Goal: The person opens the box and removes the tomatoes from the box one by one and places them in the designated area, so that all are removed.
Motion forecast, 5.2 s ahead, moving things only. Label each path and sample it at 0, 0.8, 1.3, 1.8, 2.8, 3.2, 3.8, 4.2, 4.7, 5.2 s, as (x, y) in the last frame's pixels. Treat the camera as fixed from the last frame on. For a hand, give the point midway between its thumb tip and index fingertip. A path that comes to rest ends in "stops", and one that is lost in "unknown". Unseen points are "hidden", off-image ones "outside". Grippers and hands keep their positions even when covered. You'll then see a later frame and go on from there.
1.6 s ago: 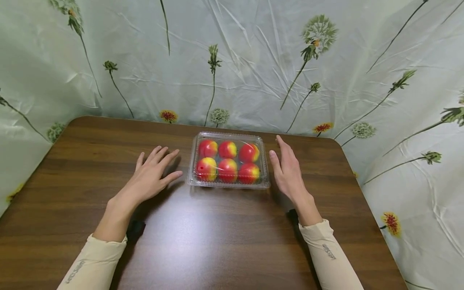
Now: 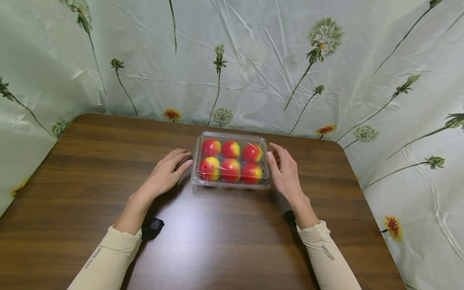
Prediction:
left hand: (188, 159) (190, 161) (189, 161) (191, 164) (188, 183) (188, 185) (188, 182) (189, 182) (189, 180) (186, 177)
right hand: (267, 149) (270, 153) (268, 156) (269, 159) (269, 164) stops

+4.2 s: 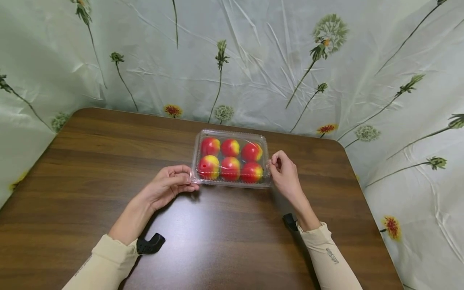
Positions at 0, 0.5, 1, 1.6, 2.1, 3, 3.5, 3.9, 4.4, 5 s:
left hand: (189, 179) (189, 177) (186, 173) (185, 177) (184, 181) (184, 183) (185, 185) (186, 185) (184, 188) (181, 193)

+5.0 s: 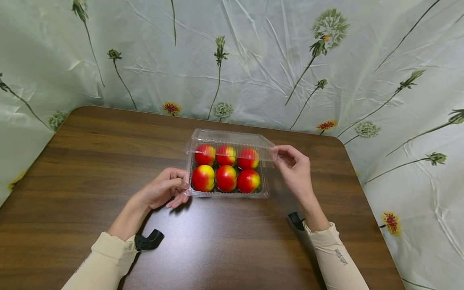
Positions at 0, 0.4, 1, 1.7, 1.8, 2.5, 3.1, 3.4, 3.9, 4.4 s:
left hand: (181, 191) (179, 191) (178, 194) (178, 193) (178, 194) (184, 193) (183, 191) (184, 190) (183, 186) (186, 178)
right hand: (271, 154) (270, 153) (268, 152) (264, 153) (263, 154) (254, 160) (252, 162) (252, 162) (252, 162) (252, 165)

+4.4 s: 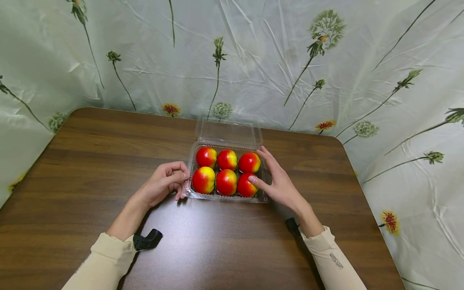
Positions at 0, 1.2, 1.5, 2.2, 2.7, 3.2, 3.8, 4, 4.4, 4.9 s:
red and yellow tomato: (247, 186) (247, 186) (247, 186) (250, 184) (252, 182) (253, 181) (263, 173) (266, 170) (277, 164) (281, 160)
left hand: (185, 179) (185, 165) stops
right hand: (251, 165) (252, 180) (250, 181) (246, 185) (249, 182) (252, 181) (265, 172) (269, 169) (279, 161) (285, 158)

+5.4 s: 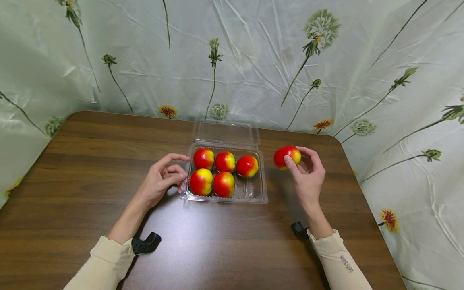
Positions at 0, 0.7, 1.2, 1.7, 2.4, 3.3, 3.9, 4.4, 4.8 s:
red and yellow tomato: (287, 157) (284, 154) (278, 146) (275, 150) (277, 150) (277, 149) stops
right hand: (291, 153) (282, 149) (272, 143) (271, 147) (273, 146) (273, 146) (275, 146) stops

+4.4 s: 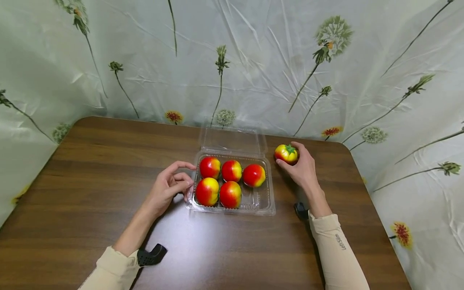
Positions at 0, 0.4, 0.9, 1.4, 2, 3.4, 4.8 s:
right hand: (284, 152) (284, 152) (285, 152) (284, 151) (284, 143) (257, 163) (246, 180)

